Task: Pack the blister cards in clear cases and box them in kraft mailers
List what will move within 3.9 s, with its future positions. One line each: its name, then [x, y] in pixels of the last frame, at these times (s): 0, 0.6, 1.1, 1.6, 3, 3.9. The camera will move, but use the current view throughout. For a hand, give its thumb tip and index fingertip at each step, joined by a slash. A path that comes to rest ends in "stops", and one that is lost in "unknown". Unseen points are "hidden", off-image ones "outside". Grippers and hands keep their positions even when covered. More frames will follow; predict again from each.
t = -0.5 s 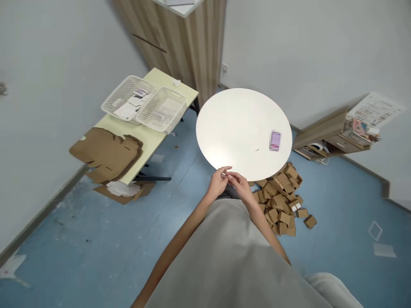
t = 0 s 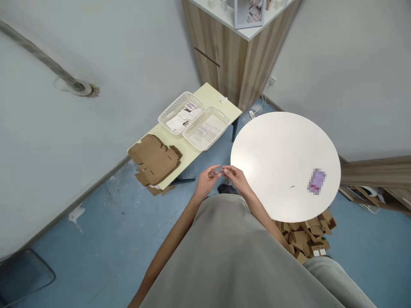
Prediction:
clear hinged plastic case: hidden hidden [201, 130] [206, 118] [250, 157] [241, 163]
left hand: [221, 173]/[220, 167] [198, 139]/[200, 133] [205, 136]/[201, 125] [211, 125]/[207, 106] [251, 160]/[251, 149] [238, 158]/[243, 153]
right hand: [223, 169]/[221, 168] [227, 137]/[226, 140] [218, 131]/[219, 135] [216, 128]/[220, 131] [247, 162]/[252, 154] [251, 166]/[249, 163]

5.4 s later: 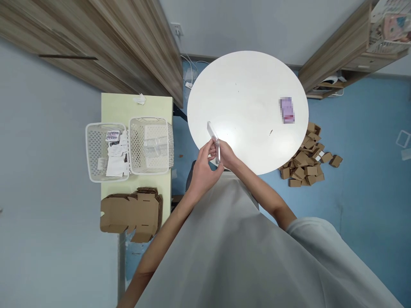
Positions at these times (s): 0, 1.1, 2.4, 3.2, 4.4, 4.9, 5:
clear hinged plastic case: [215, 143] [200, 157] [212, 137] stops
blister card with red pieces: hidden hidden hidden hidden [164, 140] [208, 143] [211, 145]
left hand: [224, 163]/[215, 139] [201, 152]/[200, 154] [162, 158]/[162, 156] [118, 155]/[109, 148] [158, 143]/[168, 136] [206, 139]/[205, 144] [211, 140]/[210, 145]
right hand: [210, 130]/[212, 145] [195, 160]/[197, 154] [207, 132]/[210, 135] [118, 154]/[123, 155] [164, 137]/[173, 138] [213, 140]/[215, 137] [215, 140]/[216, 142]

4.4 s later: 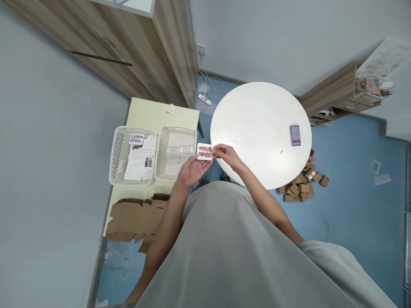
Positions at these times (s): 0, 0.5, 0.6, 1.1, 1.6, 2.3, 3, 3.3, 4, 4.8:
clear hinged plastic case: [231, 147] [231, 147] [231, 147] [231, 147] [231, 147] [231, 147] [230, 152] [232, 156] [237, 154] [235, 157]
blister card with red pieces: [205, 151] [239, 157] [242, 159] [240, 155] [237, 158] [232, 155] [230, 158] [232, 161] [238, 154] [235, 157]
left hand: [199, 154]/[206, 148] [237, 154]/[233, 157] [242, 156]/[238, 159] [236, 151]/[233, 154] [242, 156]/[237, 157] [224, 157]/[224, 155] [227, 153]/[224, 149] [229, 155]/[227, 153] [234, 157]/[230, 155] [233, 161]/[227, 158]
right hand: [210, 150]/[212, 150] [241, 155]/[241, 152] [243, 155]/[242, 157] [243, 153]/[241, 157] [234, 155]/[230, 161] [234, 155]/[234, 158] [234, 154]/[234, 152] [235, 156]/[234, 155] [240, 154]/[241, 147] [237, 160]/[238, 156]

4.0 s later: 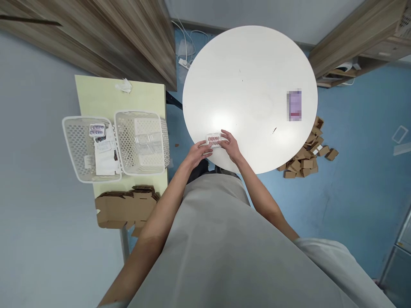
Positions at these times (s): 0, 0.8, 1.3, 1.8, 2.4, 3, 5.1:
clear hinged plastic case: [214, 140] [212, 143] [212, 139] [209, 130] stops
blister card with red pieces: [214, 140] [212, 143] [212, 139] [209, 130] stops
left hand: [211, 144]/[208, 140] [211, 148]/[206, 144] [203, 147]/[200, 145] [193, 166]/[191, 166] [189, 199]/[190, 194] [169, 236]/[172, 234] [137, 263]/[138, 260]
right hand: [217, 140]/[220, 130] [214, 147]/[219, 140] [214, 141]/[218, 140] [213, 133]/[215, 131] [206, 188]/[210, 186] [179, 235]/[184, 231] [152, 254]/[154, 251]

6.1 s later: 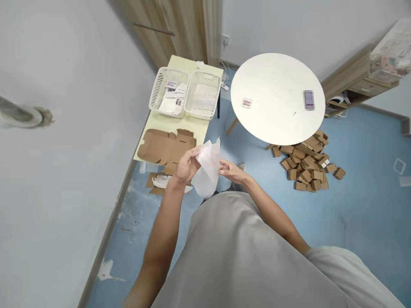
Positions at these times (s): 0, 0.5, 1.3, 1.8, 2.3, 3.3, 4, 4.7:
clear hinged plastic case: [247, 104] [247, 104] [247, 104] [247, 104] [247, 104] [247, 104] [247, 104] [256, 109]
blister card with red pieces: [247, 104] [247, 104] [247, 104] [247, 104] [247, 104] [247, 104] [247, 104] [256, 109]
translucent white wrapping sheet: [207, 168] [261, 123] [266, 103] [261, 101] [262, 107] [262, 107] [260, 110] [263, 108]
left hand: [200, 150]/[203, 156] [266, 104]/[253, 98] [263, 71]/[260, 78] [252, 74]/[250, 81] [224, 85]/[225, 89] [257, 116]/[257, 111] [257, 116]/[257, 111] [255, 113]/[257, 105]
right hand: [219, 171]/[209, 164] [288, 114]/[281, 122] [284, 91]/[279, 101] [277, 89]/[276, 99] [272, 94]/[273, 101] [274, 102]/[274, 107] [268, 122]/[270, 124] [269, 125]/[271, 127]

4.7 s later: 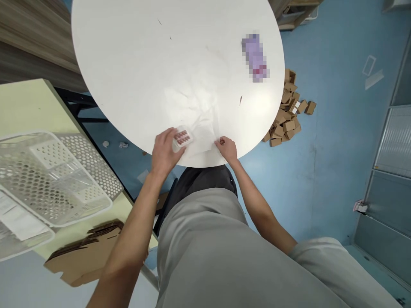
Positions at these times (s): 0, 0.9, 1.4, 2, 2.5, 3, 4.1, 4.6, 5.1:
clear hinged plastic case: [182, 138] [194, 142] [192, 142] [191, 141] [191, 141] [191, 141] [198, 146] stops
blister card with red pieces: [182, 138] [194, 142] [192, 142] [191, 141] [191, 141] [191, 141] [198, 146] stops
translucent white wrapping sheet: [193, 115] [194, 107] [194, 100] [187, 96] [178, 98] [172, 100] [195, 104] [201, 105] [197, 106]
left hand: [184, 147]/[178, 128] [196, 148]/[193, 133] [210, 127]/[197, 110] [190, 98]/[191, 103] [183, 134]/[182, 139] [180, 134]/[182, 137] [190, 136]/[188, 144] [195, 141]/[195, 148] [193, 143]/[194, 149]
right hand: [216, 142]/[219, 145] [196, 150]/[196, 153] [198, 147]/[197, 148] [196, 150]/[194, 149] [188, 157]/[189, 153] [192, 151]/[193, 150] [199, 137]/[207, 140] [203, 139]/[210, 140] [208, 155]/[198, 140]

